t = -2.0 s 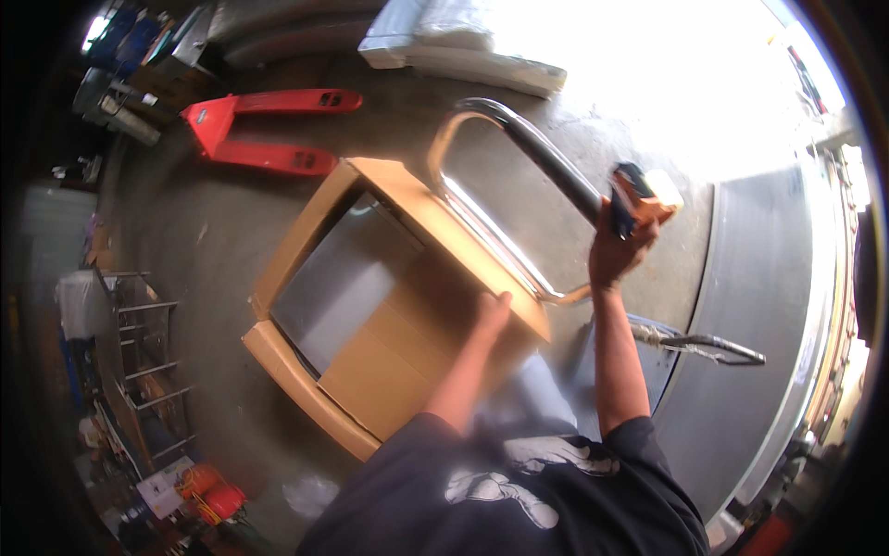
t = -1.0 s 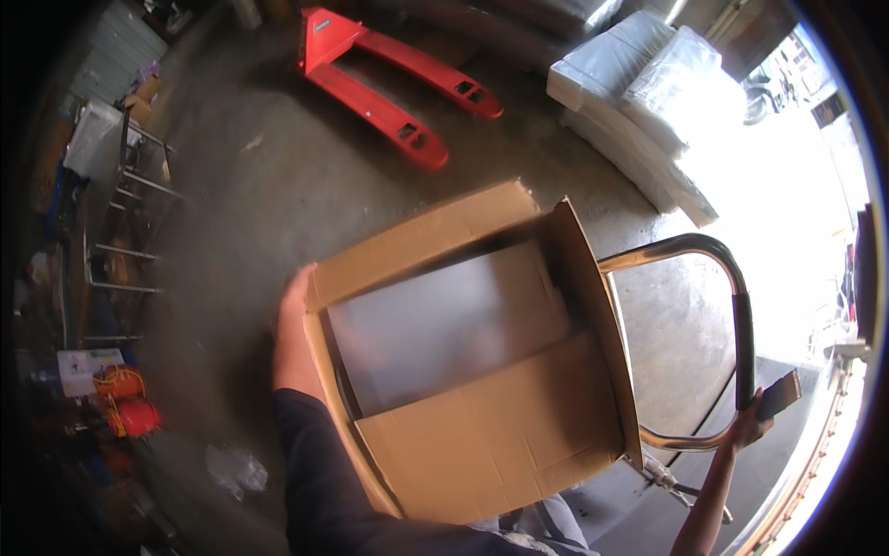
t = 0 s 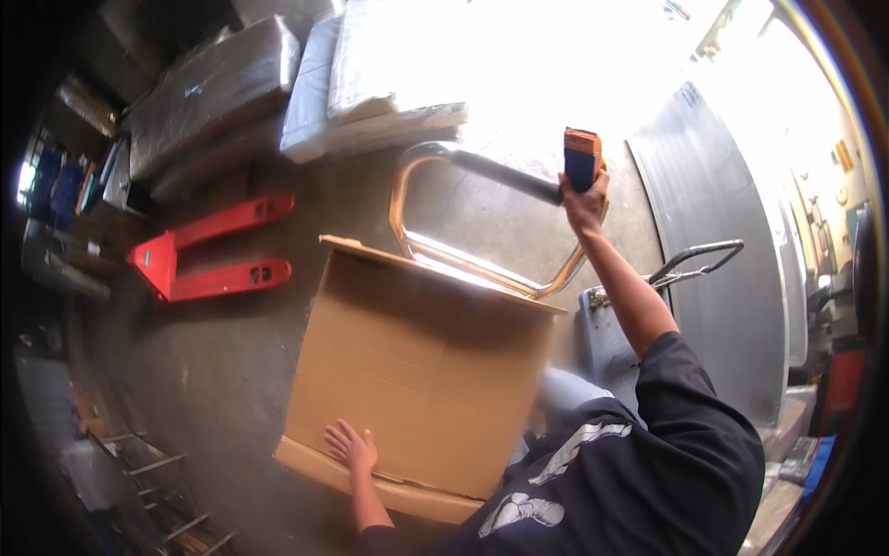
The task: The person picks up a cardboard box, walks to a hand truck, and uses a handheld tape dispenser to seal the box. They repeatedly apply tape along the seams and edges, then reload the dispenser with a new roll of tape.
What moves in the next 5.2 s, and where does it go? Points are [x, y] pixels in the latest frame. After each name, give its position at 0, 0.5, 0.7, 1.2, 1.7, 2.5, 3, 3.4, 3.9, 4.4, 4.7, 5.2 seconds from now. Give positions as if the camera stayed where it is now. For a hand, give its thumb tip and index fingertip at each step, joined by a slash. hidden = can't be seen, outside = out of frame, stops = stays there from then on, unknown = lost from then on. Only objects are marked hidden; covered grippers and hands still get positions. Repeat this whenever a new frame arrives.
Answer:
large brown cardboard box: [417, 378] [428, 349] [426, 342] [425, 335] [422, 325] [438, 317] [432, 321] [432, 312] [414, 307] [417, 304] [419, 302] [427, 303]
orange and blue tape dispenser: [582, 158] [586, 170] [593, 173] [569, 145] [539, 114] [528, 112] [528, 105] [515, 95] [503, 84] stops
hand truck with chrome handle: [483, 229] [477, 226] [480, 220] [470, 209] [457, 183] [457, 159] [457, 170] [448, 170] [436, 169] [439, 169] [436, 168] [437, 182]
left hand: [370, 428]/[338, 419] [391, 237]/[371, 225] [370, 243]/[343, 231] [346, 237]/[333, 237] [391, 232]/[379, 234] [498, 262]/[476, 262] [492, 259]/[468, 258] [497, 254]/[471, 243] [502, 255]/[479, 233] [509, 246]/[491, 226] [506, 235]/[489, 224] [495, 287]/[482, 264]
right hand: [562, 175]/[591, 169] [564, 183]/[589, 177] [566, 187]/[590, 180] [550, 160]/[576, 153] [524, 129]/[546, 129] [517, 127]/[537, 123] [517, 119]/[535, 118] [506, 108]/[525, 107] [493, 100]/[514, 99] [493, 98]/[515, 93] [490, 99]/[512, 95] [488, 101]/[508, 97]

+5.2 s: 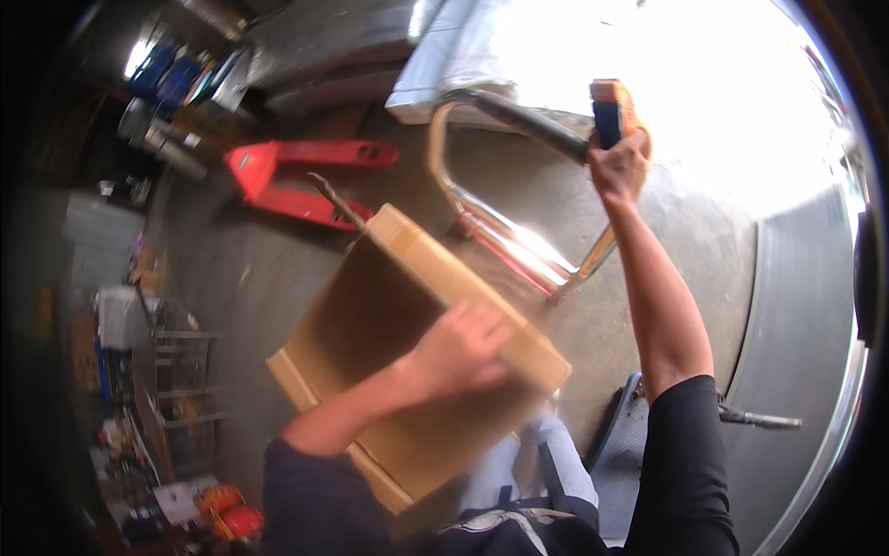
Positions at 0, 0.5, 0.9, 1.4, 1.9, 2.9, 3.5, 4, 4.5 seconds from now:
large brown cardboard box: [414, 354] [395, 363] [386, 381] [389, 386] [398, 371] [394, 371] [397, 389] [372, 408] [372, 411]
orange and blue tape dispenser: [615, 115] [580, 145] [459, 370] [455, 377] [466, 369] [547, 419] [535, 421] [535, 414] [573, 403]
hand truck with chrome handle: [517, 206] [500, 218] stops
left hand: [498, 369]/[493, 341] [449, 439]/[426, 412] [375, 469]/[367, 469] [389, 503]/[397, 487] [465, 502]/[446, 475] [455, 483]/[423, 457] [434, 499]/[408, 485] [412, 519]/[399, 511] [375, 520]/[390, 517]
right hand: [597, 134]/[626, 138] [557, 172]/[594, 145] [465, 360]/[458, 362] [451, 377]/[453, 364] [479, 352]/[464, 362] [564, 403]/[549, 402] [538, 422]/[526, 417] [523, 419]/[519, 407] [579, 399]/[564, 388]

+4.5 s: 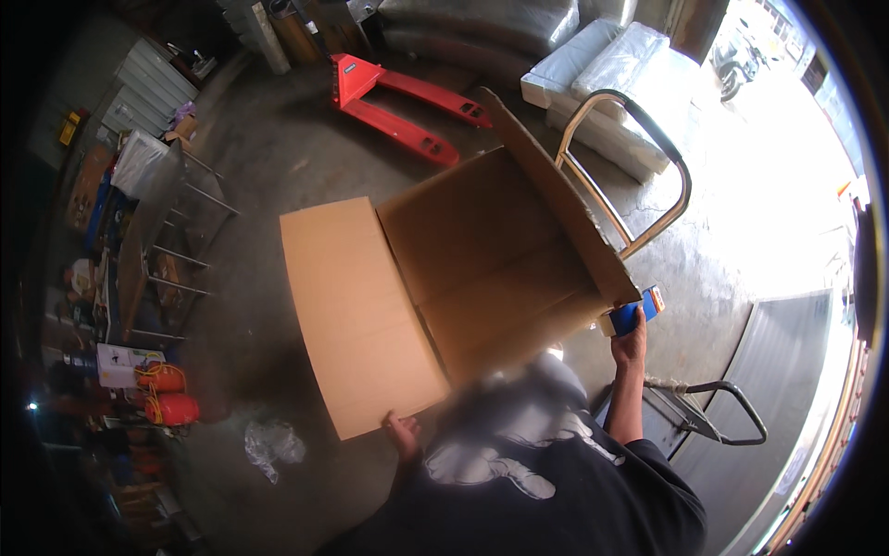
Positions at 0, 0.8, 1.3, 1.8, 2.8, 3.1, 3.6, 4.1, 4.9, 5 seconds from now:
large brown cardboard box: [465, 278] [491, 251] [514, 230] [518, 225] [504, 229] [500, 216] [511, 237] [503, 242] [504, 263] [504, 264]
orange and blue tape dispenser: [632, 313] [647, 308] [686, 291] [678, 292] [667, 294] [697, 290] [700, 271] [626, 257] [621, 285] [629, 281]
left hand: [393, 410]/[406, 413] [414, 279]/[421, 286] [354, 212]/[366, 217] [437, 196]/[421, 207] [479, 256]/[461, 248] [505, 314]/[485, 316] [541, 428]/[538, 417] [546, 436]/[544, 421] [520, 274]/[507, 285] [516, 269]/[502, 279]
right hand: [640, 308]/[627, 301] [657, 295]/[647, 289] [699, 284]/[686, 283] [691, 291]/[676, 285] [677, 292]/[665, 287] [707, 284]/[693, 279] [710, 271]/[695, 266] [634, 270]/[622, 260] [615, 298]/[616, 285] [622, 296]/[628, 279]

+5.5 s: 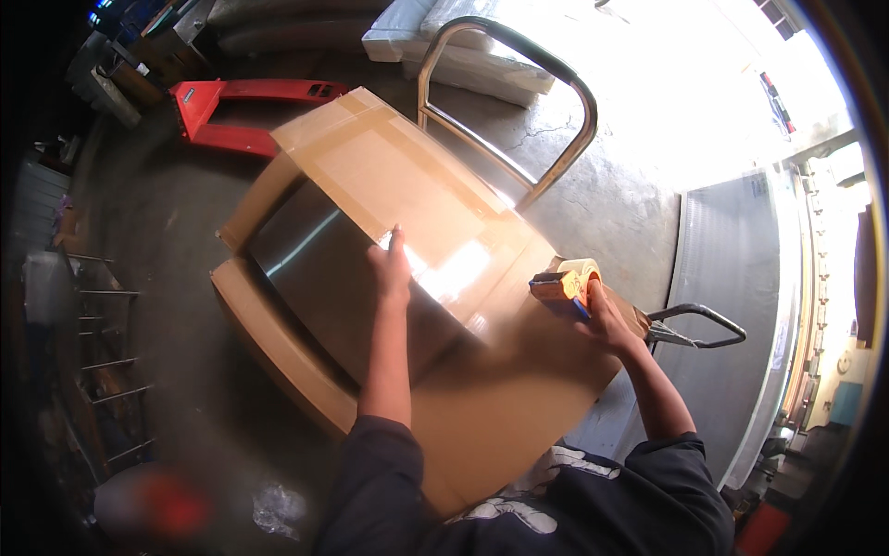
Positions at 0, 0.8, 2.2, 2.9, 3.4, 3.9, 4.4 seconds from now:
large brown cardboard box: [417, 292] [445, 317] [376, 260] [363, 262] [357, 269] [366, 258] [370, 305]
orange and blue tape dispenser: [567, 288] [616, 340] [476, 248] [480, 254] [482, 254] [578, 320] [630, 341]
left hand: [397, 226]/[403, 239] [387, 291]/[359, 284] [340, 389]/[330, 379] [451, 356]/[408, 349] [382, 318]/[351, 315] [368, 291]/[333, 272] [455, 440]/[430, 430]
right hand: [572, 321]/[581, 286] [605, 366]/[623, 347] [460, 266]/[482, 251] [465, 264]/[485, 256] [466, 266]/[488, 253] [565, 336]/[586, 325] [625, 340]/[626, 336]

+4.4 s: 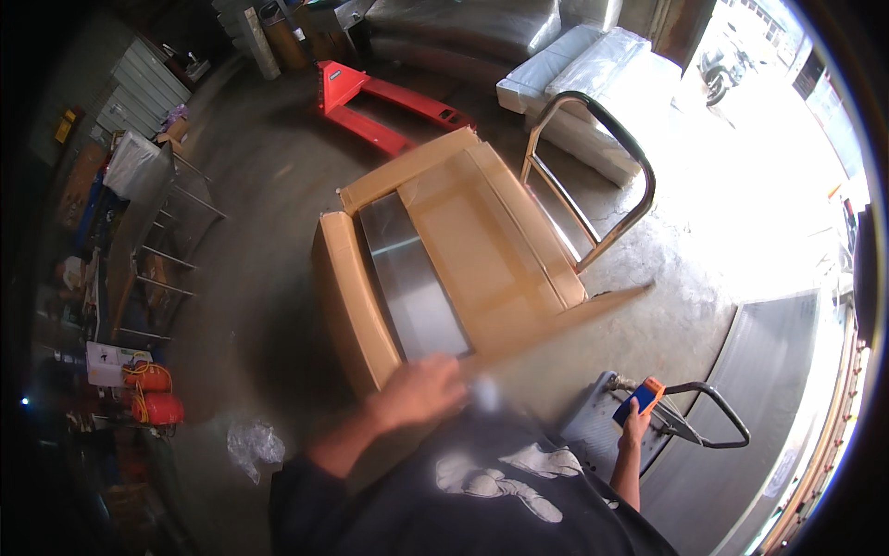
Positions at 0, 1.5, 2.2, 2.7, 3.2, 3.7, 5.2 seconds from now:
large brown cardboard box: [447, 261] [451, 272] [438, 240] [437, 222] [450, 232] [471, 216] [460, 274]
orange and blue tape dispenser: [639, 403] [614, 271] [677, 243] [679, 237] [683, 236] [684, 236] [540, 270]
left hand: [463, 388]/[448, 375] [579, 283]/[563, 295] [373, 176]/[364, 183] [324, 186]/[339, 191] [332, 232]/[341, 226] [375, 201]/[381, 178] [542, 419]/[529, 376]
right hand: [635, 399]/[637, 398] [584, 297]/[623, 270] [658, 272]/[683, 250] [662, 261]/[671, 252] [667, 256]/[675, 244] [664, 257]/[678, 243] [555, 296]/[542, 269]

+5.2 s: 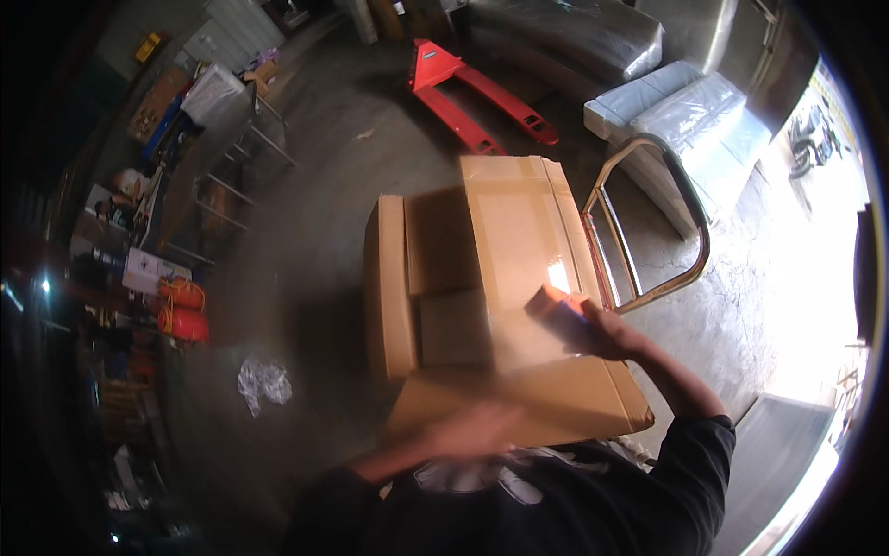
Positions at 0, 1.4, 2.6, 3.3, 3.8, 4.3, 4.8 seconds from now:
large brown cardboard box: [486, 295] [497, 304] [473, 275] [491, 268] [504, 272] stops
orange and blue tape dispenser: [561, 314] [589, 295] [545, 310] [571, 314] [631, 391] [633, 377] [637, 364]
left hand: [516, 450]/[521, 407] [519, 450]/[521, 437] [382, 337]/[376, 343] [455, 381]/[454, 358] [491, 375]/[472, 344] [518, 375]/[478, 340] [499, 373]/[484, 339]
right hand: [567, 343]/[563, 313] [591, 316]/[602, 295] [529, 314]/[549, 314] [559, 323]/[578, 319] [614, 399]/[634, 398] [615, 387]/[634, 382] [621, 375]/[636, 360]

